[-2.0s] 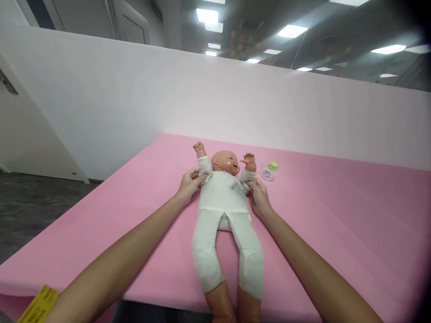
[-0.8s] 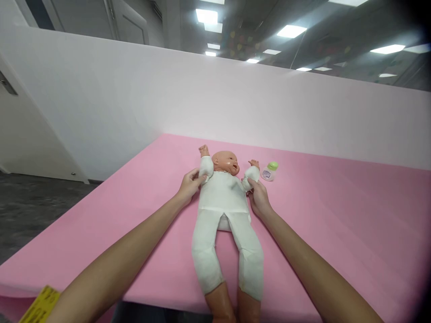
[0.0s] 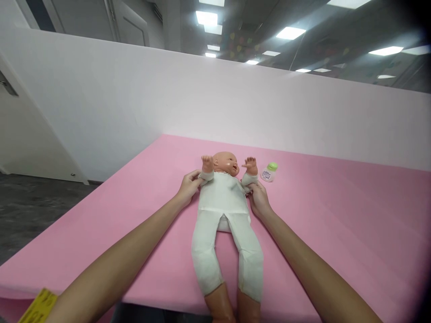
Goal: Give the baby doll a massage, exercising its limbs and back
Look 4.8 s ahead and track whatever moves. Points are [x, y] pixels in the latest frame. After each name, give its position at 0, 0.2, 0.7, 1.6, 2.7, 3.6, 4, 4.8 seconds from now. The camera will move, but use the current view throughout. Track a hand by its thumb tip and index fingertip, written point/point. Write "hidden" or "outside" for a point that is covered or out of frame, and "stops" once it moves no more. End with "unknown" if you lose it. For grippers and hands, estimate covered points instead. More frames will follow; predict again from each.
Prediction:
right hand: [246, 184]/[249, 185] [247, 184]/[248, 184] [248, 179]/[247, 181] [249, 177]/[251, 177] [247, 178]/[246, 179] [246, 186]/[245, 182] [248, 178]/[248, 177] [249, 181]/[250, 183]

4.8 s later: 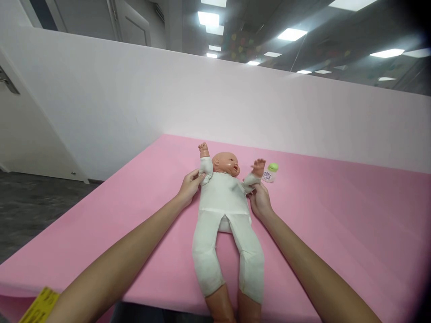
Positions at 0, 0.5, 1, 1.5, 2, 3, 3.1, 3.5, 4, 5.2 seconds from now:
baby doll with white cloth body: [225, 210] [225, 210] [225, 209] [224, 209] [224, 209] [219, 211] [218, 210] [219, 206] [219, 199] [218, 196]
left hand: [209, 174]/[208, 175] [208, 177]/[207, 174] [208, 176]/[207, 175] [208, 174]/[207, 175] [207, 180]/[207, 178] [206, 172]/[205, 176] [205, 171]/[204, 176] [201, 170]/[199, 177] stops
right hand: [249, 182]/[251, 184] [248, 181]/[251, 182] [247, 182]/[251, 183] [248, 180]/[250, 181] [245, 184]/[249, 182] [245, 177]/[245, 183] [245, 177]/[245, 183] [252, 185]/[252, 189] outside outside

